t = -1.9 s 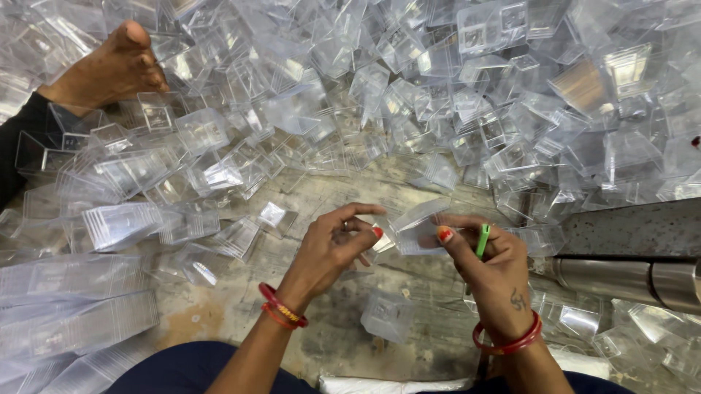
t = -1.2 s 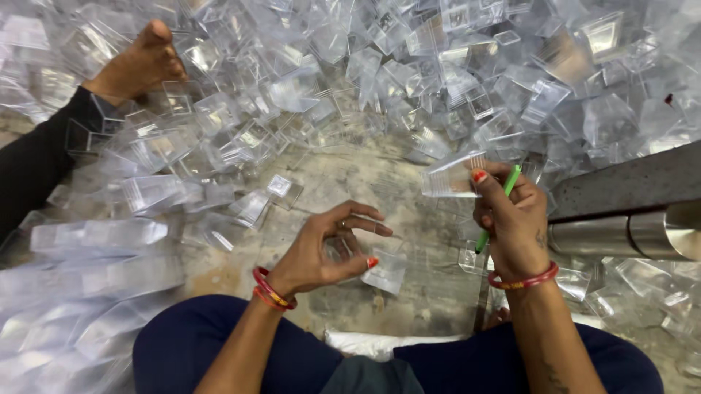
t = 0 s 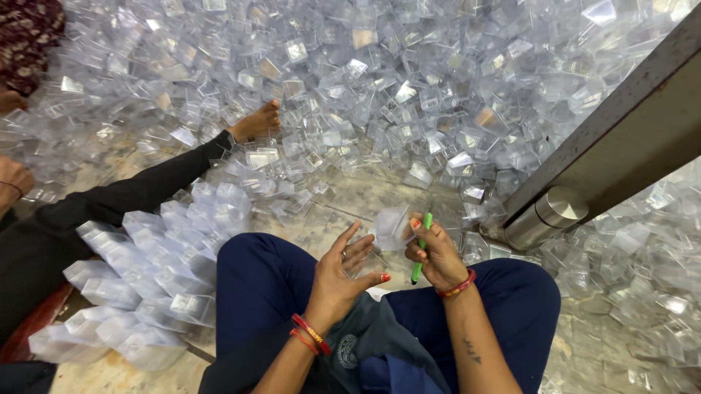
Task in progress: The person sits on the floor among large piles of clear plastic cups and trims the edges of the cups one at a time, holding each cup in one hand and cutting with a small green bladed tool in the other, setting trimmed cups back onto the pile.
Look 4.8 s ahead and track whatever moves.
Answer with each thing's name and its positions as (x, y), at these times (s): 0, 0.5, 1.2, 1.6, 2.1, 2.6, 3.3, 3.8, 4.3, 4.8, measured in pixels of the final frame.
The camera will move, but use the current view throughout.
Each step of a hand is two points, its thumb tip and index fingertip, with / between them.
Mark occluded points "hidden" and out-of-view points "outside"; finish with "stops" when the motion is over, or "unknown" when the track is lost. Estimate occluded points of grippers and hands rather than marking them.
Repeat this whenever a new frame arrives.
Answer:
green bladed cutter: (422, 247) (406, 253) (391, 238) (364, 263) (356, 267) (370, 255) (361, 266) (356, 268) (381, 255) (345, 208)
stack of nested clear plastic cups: (391, 228) (363, 245) (352, 248) (342, 252) (341, 251) (341, 256) (340, 256) (339, 256) (340, 257) (317, 247)
left hand: (384, 279)/(358, 224) (374, 256)/(365, 228) (331, 218)/(359, 226) (325, 233)/(342, 227) (326, 238)/(341, 229) (326, 241)/(339, 232) (325, 242)/(339, 232) (322, 243)/(339, 234) (314, 240)/(338, 238) (299, 234)/(317, 227)
right hand: (419, 226)/(411, 219) (400, 230)/(379, 231) (396, 236)/(384, 223) (362, 267)/(359, 250) (350, 267)/(348, 250) (368, 263)/(370, 245) (358, 268)/(357, 251) (350, 271)/(347, 253) (383, 267)/(383, 252) (335, 216)/(336, 212)

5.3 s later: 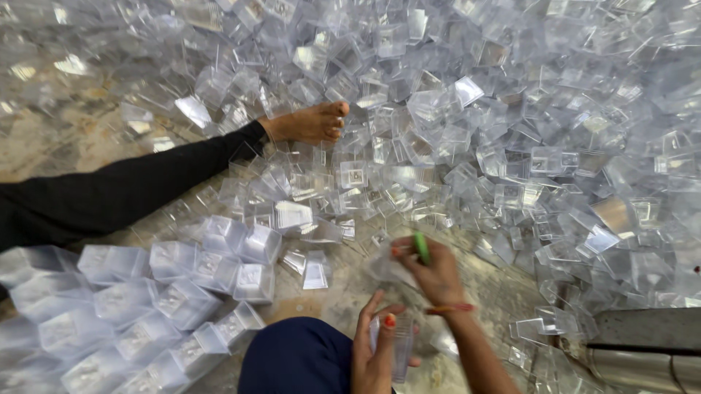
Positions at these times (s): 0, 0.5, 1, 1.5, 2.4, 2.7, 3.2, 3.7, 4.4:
green bladed cutter: (422, 248) (411, 247) (417, 242) (455, 292) (457, 335) (472, 345) (457, 387) outside (524, 324)
stack of nested clear plastic cups: (392, 345) (392, 352) (383, 333) (398, 351) (408, 359) (408, 371) (404, 382) (403, 380) (357, 320)
small bunch of clear plastic cups: hidden hidden (399, 250) (417, 300) hidden hidden hidden hidden hidden
left hand: (386, 320)/(379, 291) (383, 324)/(385, 293) (344, 312)/(371, 287) (376, 320)/(394, 293) (391, 329)/(412, 310) (390, 332)/(414, 327) (390, 340)/(415, 341) (390, 338)/(412, 341) (340, 292)/(376, 289)
right hand: (396, 253)/(396, 244) (397, 259)/(395, 247) (395, 264)/(405, 236) (422, 297)/(425, 286) (458, 344)/(444, 322) (482, 354)/(459, 346) outside outside (505, 321)/(504, 322)

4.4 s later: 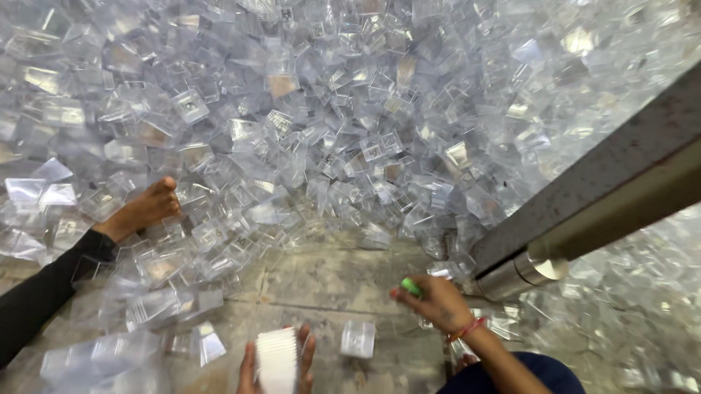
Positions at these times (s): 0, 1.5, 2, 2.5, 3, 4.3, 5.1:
green bladed cutter: (411, 288) (374, 258) (377, 253) (376, 261) (384, 264) (377, 255) (369, 254)
stack of nested clear plastic cups: (277, 361) (337, 267) (342, 275) (339, 279) (337, 271) (345, 271) (331, 266)
left hand: (250, 344)/(286, 322) (325, 246)/(332, 238) (326, 249)/(348, 246) (327, 252)/(348, 251) (338, 253)/(344, 236) (321, 247)/(335, 236) (312, 242)/(321, 239)
right hand: (393, 294)/(399, 293) (364, 264)/(362, 258) (366, 265)/(367, 263) (360, 271)/(373, 280) (366, 265)/(377, 286) (361, 251)/(371, 272) (348, 268)/(371, 269)

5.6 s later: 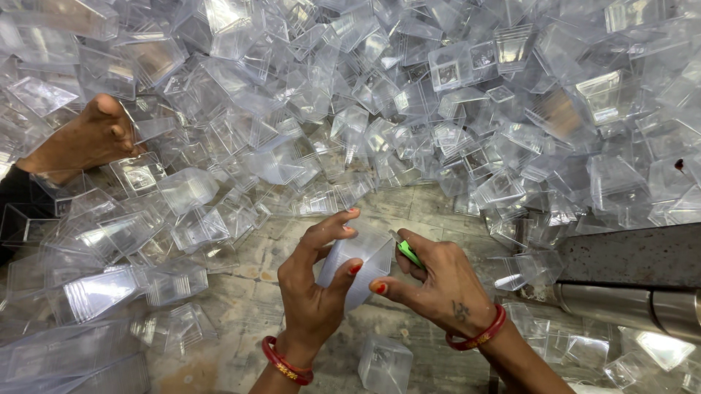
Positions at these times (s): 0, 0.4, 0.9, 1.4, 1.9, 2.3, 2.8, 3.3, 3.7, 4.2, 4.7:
green bladed cutter: (407, 252) (404, 262) (406, 248) (402, 257) (439, 217) (436, 124) (335, 141) (475, 206) (475, 241) (450, 252) (457, 254)
stack of nested clear plastic cups: (356, 266) (350, 264) (353, 258) (352, 259) (334, 255) (363, 257) (350, 250) (347, 246) (373, 290) (384, 283) (383, 282)
small bunch of clear plastic cups: hidden hidden hidden hidden hidden hidden hidden (421, 202) (430, 248) (409, 254) (405, 255)
left hand: (361, 258)/(347, 230) (367, 262)/(343, 235) (370, 264)/(345, 235) (367, 260)/(342, 231) (304, 219)/(339, 214) (348, 210)/(361, 204) (333, 210)/(340, 205) (314, 215)/(318, 213) (399, 280)/(396, 231) (399, 275)/(395, 240) (400, 277)/(390, 242)
right hand: (372, 288)/(413, 267) (377, 278)/(402, 275) (377, 284)/(397, 244) (376, 279)/(394, 263) (412, 216)/(419, 205) (416, 150)/(421, 102) (312, 161)/(340, 157) (435, 203)/(443, 213) (450, 244)/(442, 241) (423, 256)/(412, 258) (426, 256)/(418, 252)

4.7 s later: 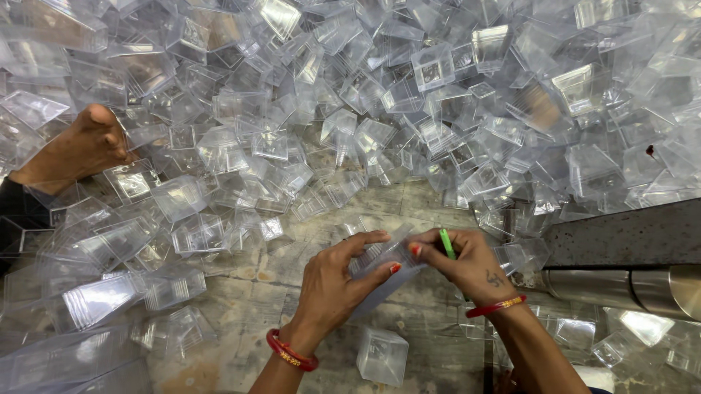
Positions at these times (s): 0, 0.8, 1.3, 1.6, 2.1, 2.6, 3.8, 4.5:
green bladed cutter: (448, 245) (461, 238) (470, 246) (452, 246) (450, 243) (433, 257) (462, 254) (470, 245)
stack of nested clear plastic cups: (378, 276) (355, 270) (374, 288) (378, 283) (375, 286) (368, 287) (366, 284) (319, 257)
small bunch of clear plastic cups: (399, 250) (418, 238) (425, 242) (408, 254) hidden hidden hidden hidden
left hand: (394, 270)/(383, 237) (369, 252)/(360, 213) (395, 274)/(393, 240) (386, 265)/(391, 231) (364, 250)/(386, 229) (351, 246)/(382, 231) (353, 240)/(381, 237) (295, 209)/(327, 209)
right hand: (418, 249)/(411, 245) (427, 240)/(425, 239) (442, 231)/(429, 234) (430, 239)/(406, 247) (450, 225)/(428, 240) (417, 283)/(426, 268) (421, 259)/(415, 252) (434, 237)/(431, 237)

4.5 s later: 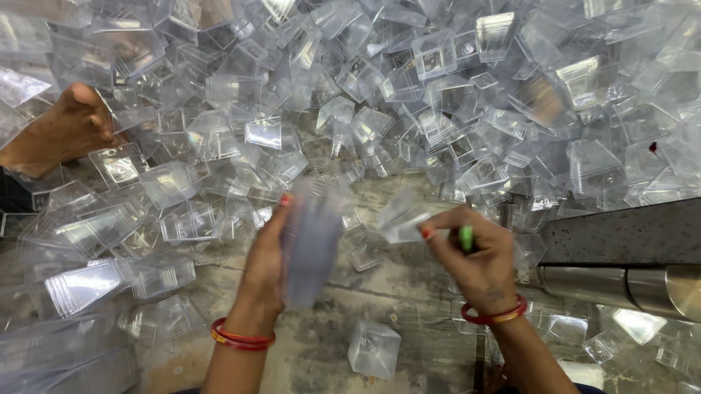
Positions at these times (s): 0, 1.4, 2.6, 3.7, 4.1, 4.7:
green bladed cutter: (467, 239) (414, 244) (395, 242) outside outside outside
stack of nested clear plastic cups: (312, 247) (328, 302) (251, 330) outside outside outside
left hand: (289, 198)/(322, 199) (351, 274)/(357, 263) (214, 308)/(259, 279) outside/(276, 384) outside outside
right hand: (430, 230)/(427, 229) (398, 255)/(402, 259) (368, 259)/(378, 243) outside outside outside

